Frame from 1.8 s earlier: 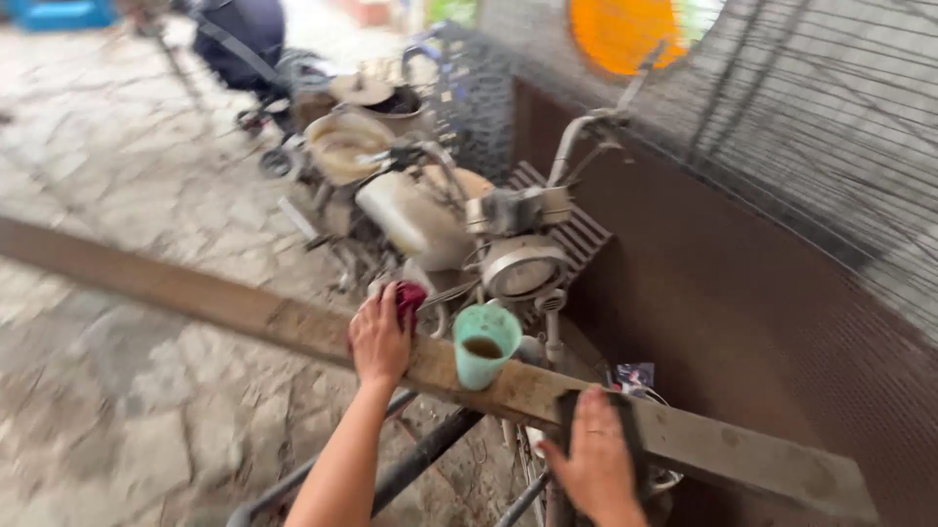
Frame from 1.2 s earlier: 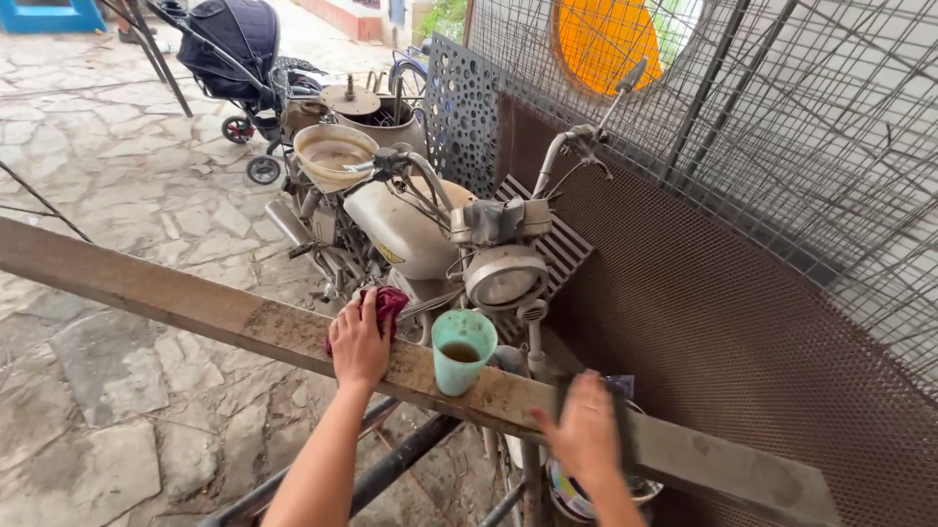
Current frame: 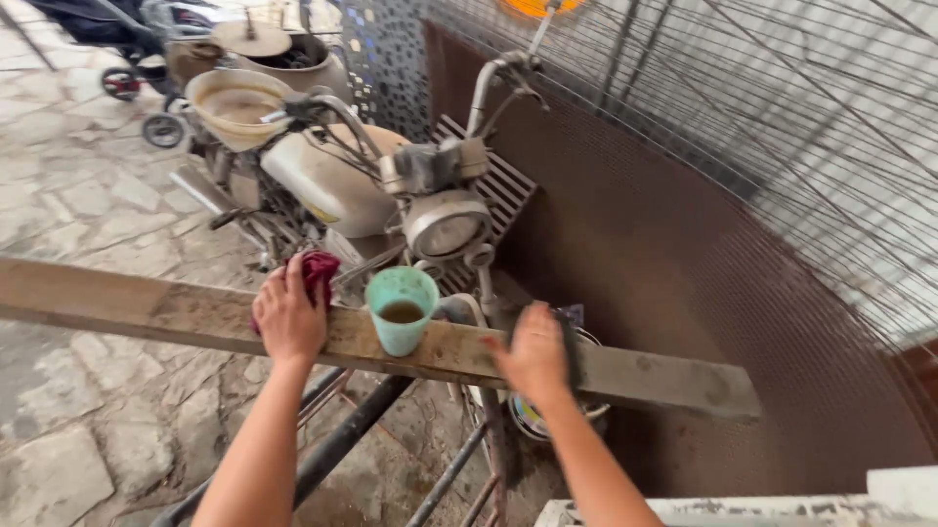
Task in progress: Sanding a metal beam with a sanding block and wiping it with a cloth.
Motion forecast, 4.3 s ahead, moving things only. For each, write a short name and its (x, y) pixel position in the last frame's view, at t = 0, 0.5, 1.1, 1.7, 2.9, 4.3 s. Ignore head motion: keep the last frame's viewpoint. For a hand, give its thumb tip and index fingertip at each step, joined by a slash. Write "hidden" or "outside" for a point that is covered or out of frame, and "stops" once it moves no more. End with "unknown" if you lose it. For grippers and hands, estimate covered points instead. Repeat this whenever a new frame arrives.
dark sanding pad: (544, 351) (532, 366) (589, 376) (528, 368) (560, 357) (608, 368)
right hand: (478, 339)/(529, 308) (467, 369)/(519, 325) (540, 369)/(588, 334) (467, 385)/(508, 327) (503, 352)/(551, 313) (558, 342)/(615, 329)

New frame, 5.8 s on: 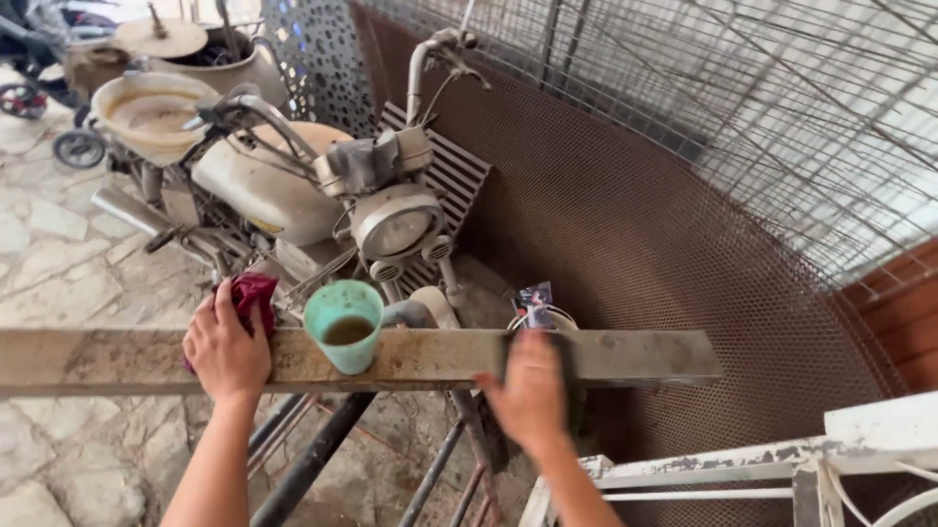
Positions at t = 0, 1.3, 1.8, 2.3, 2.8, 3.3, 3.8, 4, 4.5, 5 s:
dark sanding pad: (539, 373) (586, 375) (665, 373) (695, 367) (692, 356) (619, 354) (524, 357) (578, 373) (623, 374) (510, 359)
right hand: (473, 372)/(521, 332) (527, 373)/(573, 332) (607, 342)/(670, 327) (642, 332)/(693, 319) (636, 311)/(700, 314) (563, 321)/(625, 309) (474, 349)/(511, 313) (527, 386)/(568, 330) (560, 342)/(623, 324) (444, 404)/(474, 324)

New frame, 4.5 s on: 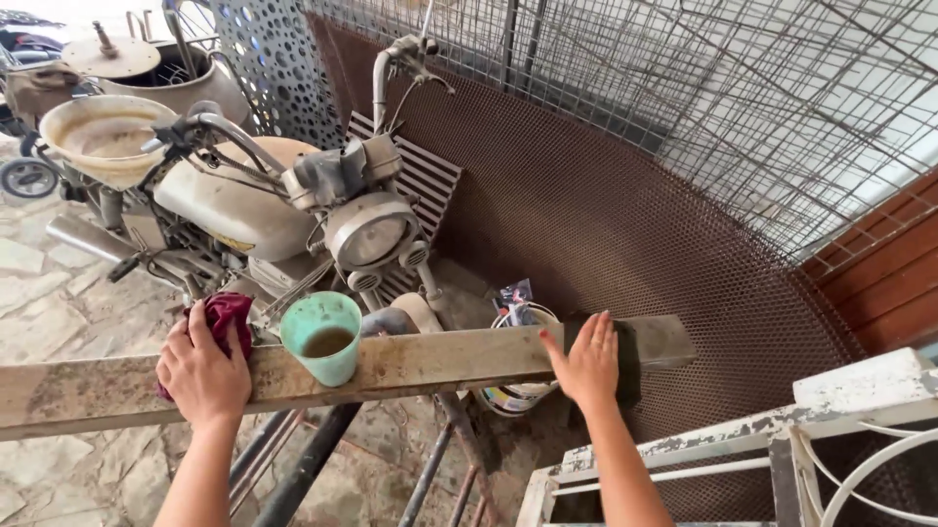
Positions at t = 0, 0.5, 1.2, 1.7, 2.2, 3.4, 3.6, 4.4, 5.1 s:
dark sanding pad: (602, 362) (492, 357) (466, 349) (453, 361) (451, 342) (511, 355) (464, 398) (441, 386) (556, 356)
right hand: (540, 336)/(599, 312) (429, 408)/(454, 326) (419, 416)/(426, 329) (412, 427)/(410, 337) (398, 385)/(413, 312) (437, 355)/(495, 309) (386, 445)/(442, 361) (367, 422)/(419, 345) (495, 335)/(555, 309)

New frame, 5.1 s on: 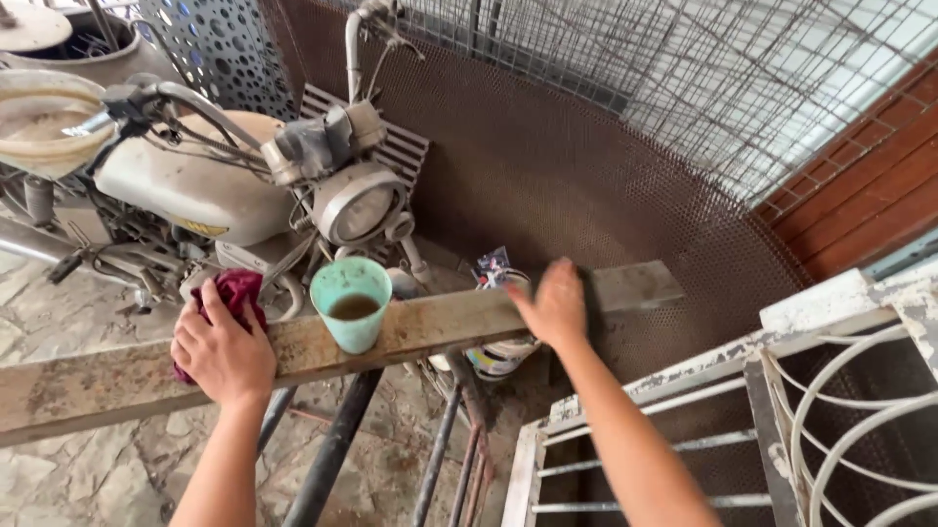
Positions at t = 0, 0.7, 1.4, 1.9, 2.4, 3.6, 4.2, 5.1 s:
dark sanding pad: (564, 303) (499, 344) (480, 333) (531, 337) (604, 309) (567, 316) (652, 286) (504, 303)
right hand: (507, 289)/(558, 260) (450, 396)/(462, 317) (428, 394)/(442, 308) (494, 389)/(499, 312) (552, 320)/(585, 274) (515, 346)/(538, 291) (603, 276)/(647, 256) (446, 325)/(475, 272)

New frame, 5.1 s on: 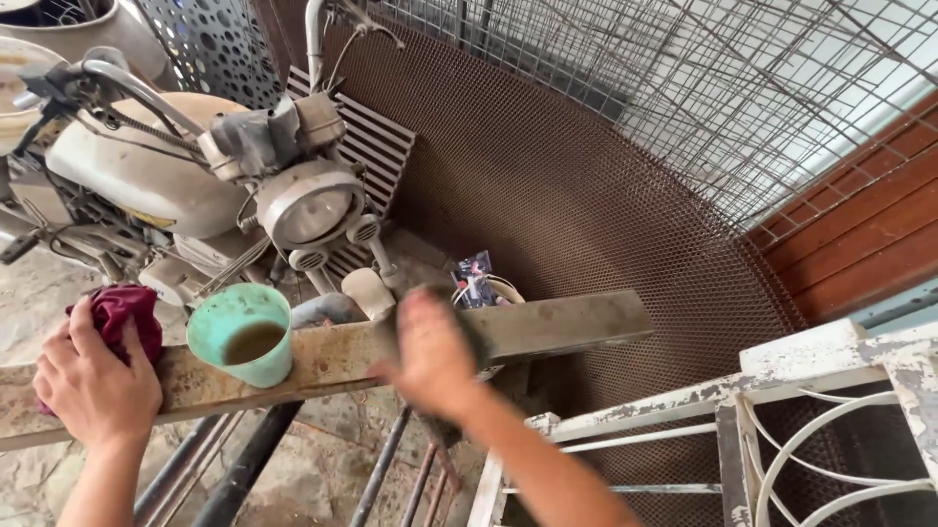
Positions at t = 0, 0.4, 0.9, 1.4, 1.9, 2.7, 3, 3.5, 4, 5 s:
dark sanding pad: (434, 337) (581, 324) (609, 315) (399, 354) (551, 337) (537, 346) (400, 366) (495, 352) (579, 345) (405, 347)
right hand: (361, 361)/(406, 298) (533, 285)/(600, 285) (559, 291)/(604, 275) (340, 421)/(357, 336) (495, 302)/(559, 290) (474, 345)/(525, 306) (332, 427)/(362, 331) (447, 363)/(473, 310) (520, 339)/(568, 302) (320, 389)/(375, 312)

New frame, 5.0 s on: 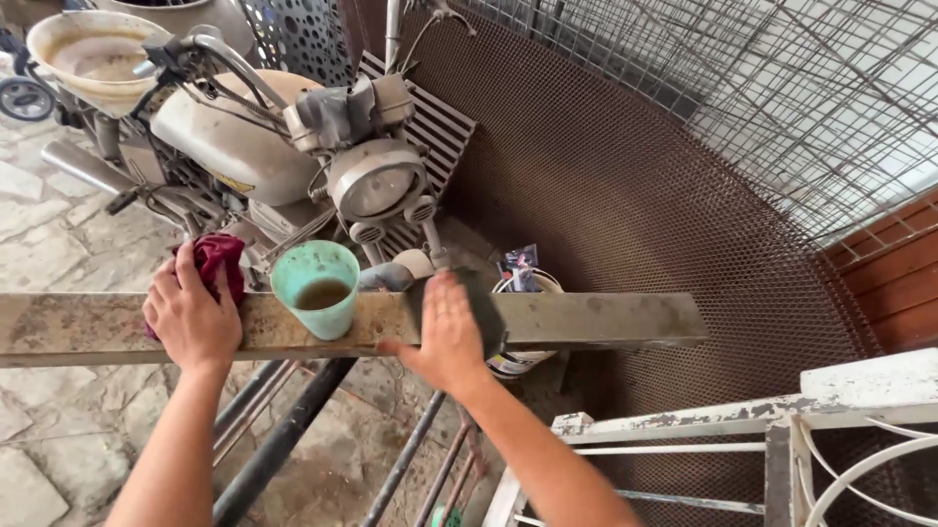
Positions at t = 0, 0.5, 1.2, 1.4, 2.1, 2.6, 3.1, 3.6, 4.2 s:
dark sanding pad: (456, 315) (558, 330) (670, 332) (529, 317) (519, 319) (656, 303) (481, 323) (536, 313) (613, 324)
right hand: (376, 342)/(431, 279) (483, 321)/(558, 284) (618, 292)/(679, 300) (466, 299)/(529, 273) (456, 306)/(506, 284) (612, 278)/(646, 302) (434, 367)/(449, 294) (480, 293)/(538, 270) (550, 299)/(611, 287)

